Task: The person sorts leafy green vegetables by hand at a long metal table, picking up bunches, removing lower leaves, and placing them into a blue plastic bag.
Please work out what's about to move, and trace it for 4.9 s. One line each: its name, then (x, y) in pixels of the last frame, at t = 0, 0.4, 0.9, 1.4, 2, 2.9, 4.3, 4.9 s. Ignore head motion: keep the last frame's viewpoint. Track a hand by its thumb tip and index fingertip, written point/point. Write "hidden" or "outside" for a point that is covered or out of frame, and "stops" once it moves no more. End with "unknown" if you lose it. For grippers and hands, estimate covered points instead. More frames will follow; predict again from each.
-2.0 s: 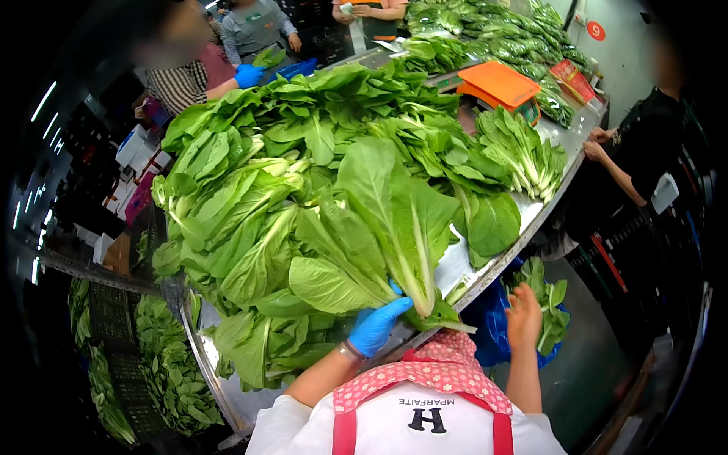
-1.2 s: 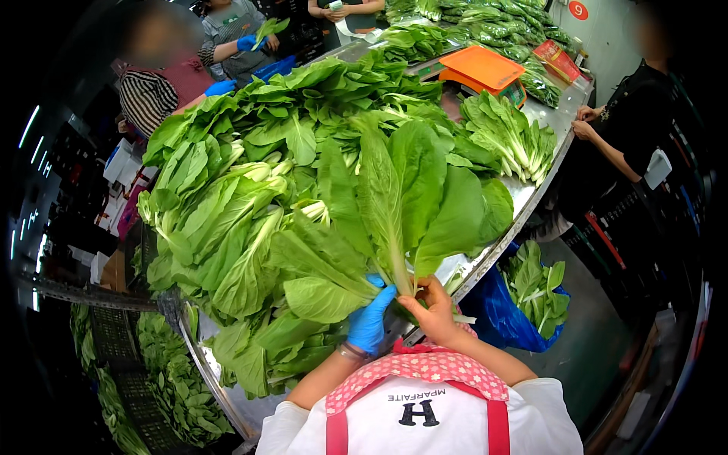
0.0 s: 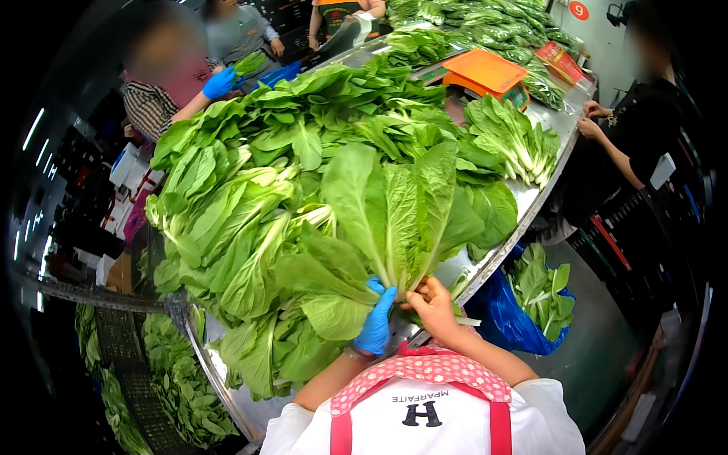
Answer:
bunch of bok choy: (381, 233) (386, 235) (400, 236) (356, 231) (341, 227) (342, 242) (359, 248) (341, 250)
handful of loose bok choy leaves: hidden hidden hidden hidden (434, 245) (481, 230) (498, 251) (488, 275)
left hand: (390, 294)/(394, 282) (387, 293)/(387, 281) (401, 299)/(396, 285) (399, 289)/(392, 273) (387, 283)/(390, 270) (397, 288)/(411, 278) (399, 298)/(409, 283) (397, 298)/(405, 287)
right hand: (408, 292)/(409, 281) (406, 296)/(410, 281) (410, 295)/(418, 284) (407, 300)/(409, 290) (410, 283)/(401, 271) (415, 290)/(412, 281) (416, 295)/(410, 284) (423, 296)/(416, 291)

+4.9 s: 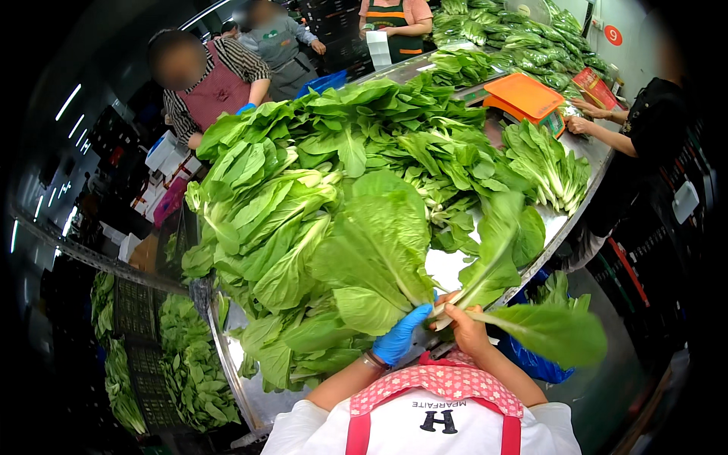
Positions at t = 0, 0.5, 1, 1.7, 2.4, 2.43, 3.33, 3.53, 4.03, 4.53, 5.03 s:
bunch of bok choy: (375, 256) (391, 256) (389, 258) (342, 252) (357, 255) (354, 255) (353, 262) (353, 261) (312, 262) (323, 263) (351, 258)
handful of loose bok choy leaves: (512, 290) (505, 265) (493, 265) (598, 277) (555, 314) stops
broad-leaved bok choy head: (523, 233) (523, 233) (523, 233) (523, 233) (523, 233) (523, 233) (491, 248) (492, 260) (425, 248) (461, 195) (461, 215)
left hand: (423, 308)/(432, 298) (439, 329)/(450, 309) (428, 326)/(443, 312) (390, 310)/(396, 283) (400, 313)/(405, 295) (400, 313)/(405, 295) (400, 319)/(408, 303) (402, 321)/(410, 304) (373, 316)/(377, 294) (383, 313)/(383, 289) (410, 306)/(414, 289)
right hand: (448, 308)/(442, 303) (457, 314)/(446, 305) (449, 322)/(437, 317) (536, 306)/(535, 296) (528, 353)/(538, 351) (533, 349)/(544, 346) (506, 254)/(500, 252) (507, 269)/(495, 262) (460, 279)/(458, 265) (474, 263)/(469, 253) (459, 288)/(456, 276)

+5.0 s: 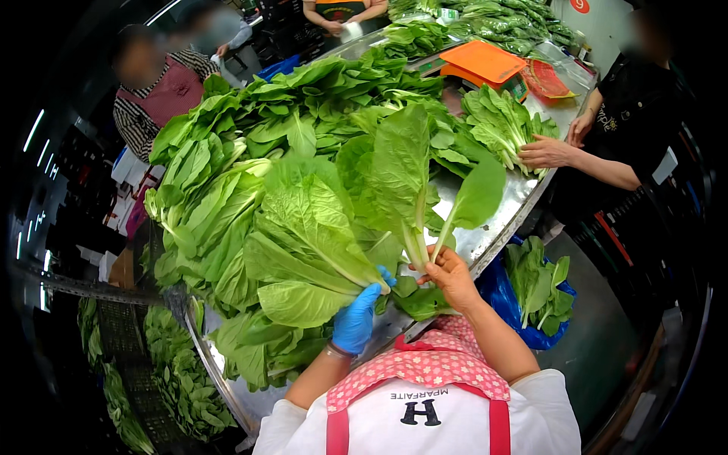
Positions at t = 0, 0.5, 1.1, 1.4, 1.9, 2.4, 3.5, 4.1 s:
bunch of bok choy: (309, 245) (329, 240) (337, 239) (341, 240) (341, 229) (333, 228) (332, 222) (343, 232)
broad-leaved bok choy head: (419, 188) (406, 205) (415, 212) (418, 223) (370, 213) (371, 204) hidden hidden
pair of outer bok choy leaves: hidden hidden hidden hidden (521, 271) (497, 268) (584, 283) (548, 272)
left hand: (376, 288)/(379, 269) (390, 279)/(388, 271) (392, 284)/(386, 272) (397, 277)/(395, 270) (388, 266)/(390, 255) (386, 266)/(383, 255) (366, 281)/(370, 256) (390, 293)/(393, 276)
right hand: (427, 263)/(423, 251) (416, 274)/(414, 264) (405, 282)/(409, 278) (409, 281)/(414, 270) (425, 277)/(431, 279) (411, 274)/(411, 274) (539, 280)/(531, 288) (451, 312)/(457, 293)

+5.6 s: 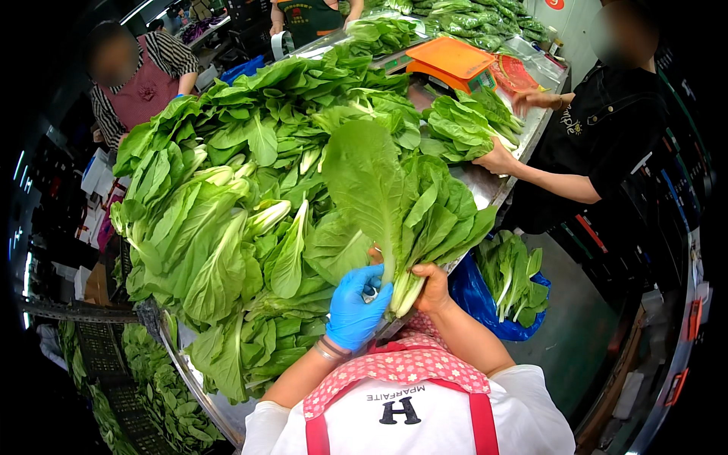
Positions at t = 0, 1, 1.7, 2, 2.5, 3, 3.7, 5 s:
bunch of bok choy: (432, 227) (529, 207) (462, 153) stops
single large bok choy leaf: (366, 188) (275, 317) (340, 223) (373, 225) (451, 262) (480, 276) (481, 282) hidden
blue plastic bag: (495, 296) (495, 296) (495, 296) (495, 296) (495, 296) (544, 277) (528, 273) (539, 297)
left hand: (390, 289)/(380, 272) (381, 298)/(376, 292) (383, 305)/(382, 291) (429, 314)/(431, 299) (509, 301)/(508, 302) (485, 316)/(475, 315) (449, 243)/(444, 242) (426, 295)/(430, 299)
right hand: (418, 268)/(384, 241) (504, 222)/(500, 211) (483, 203)/(504, 182) (515, 316)/(531, 315) (521, 346)/(505, 347) (531, 327)/(529, 333) (553, 284)/(552, 287) (576, 326)/(570, 327)

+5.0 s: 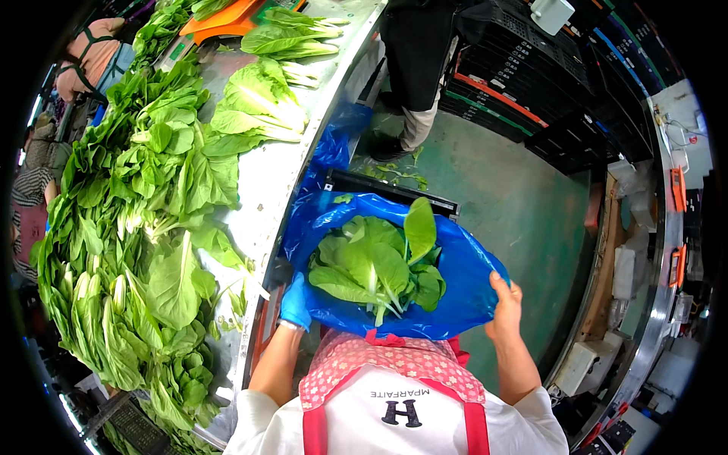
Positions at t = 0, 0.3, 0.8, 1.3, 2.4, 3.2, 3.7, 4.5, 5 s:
blue plastic bag: (396, 267) (411, 263) (394, 259) (390, 255) (383, 253) stops
large heap of bok choy: hidden hidden hidden hidden (123, 318) (123, 318) (123, 318) (113, 343) (133, 352)
left hand: (301, 270)/(314, 269) (283, 288)/(297, 285) (304, 270)/(310, 273) (315, 267)/(316, 267) (293, 411)/(290, 405) (209, 402)/(208, 391) (134, 339)/(136, 327) (133, 357)/(132, 336) (154, 373)/(151, 351)
right hand: (494, 273)/(486, 274) (548, 284)/(547, 273) (506, 247)/(493, 255) (504, 237)/(493, 247) (360, 342)/(368, 340) (183, 314)/(178, 307) (113, 288)/(82, 271) (131, 350)/(110, 324) (105, 337)/(81, 305)

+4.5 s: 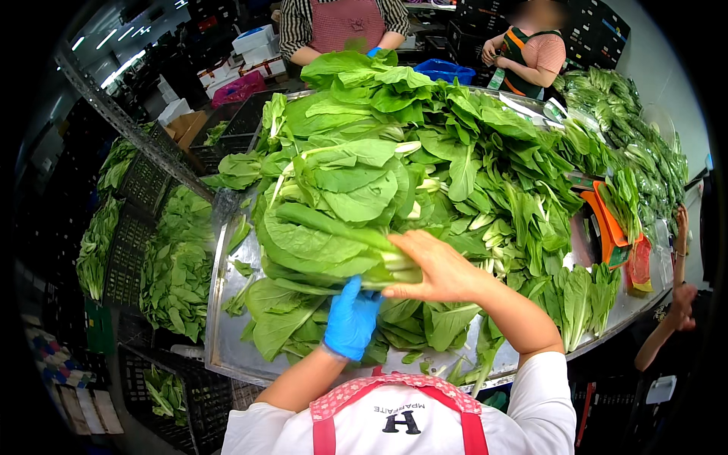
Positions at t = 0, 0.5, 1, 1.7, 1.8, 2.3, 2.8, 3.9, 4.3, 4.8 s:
large heap of bok choy: (336, 222) (334, 256) (345, 266) (506, 334) stops
leafy bok choy head: hidden hidden hidden (462, 325) (462, 325) (465, 327) (502, 300) (404, 293) (444, 295) (435, 289)
left hand: (351, 276)/(363, 258) (336, 305)/(350, 284) (323, 323)/(336, 297) (446, 336)/(435, 320) (440, 341)/(432, 325) (402, 354)/(409, 347) (410, 369)/(420, 360) (431, 355)/(435, 339) (424, 359)/(433, 346) (430, 352)/(439, 338)
right hand: (390, 294)/(392, 240) (383, 243)/(406, 187) (383, 326)/(395, 289) (522, 351)/(546, 341) (513, 360)/(530, 354) (462, 372)/(466, 364) (476, 371)/(471, 359) (442, 359)/(439, 344) (429, 363)/(441, 342) (439, 362)/(449, 347)

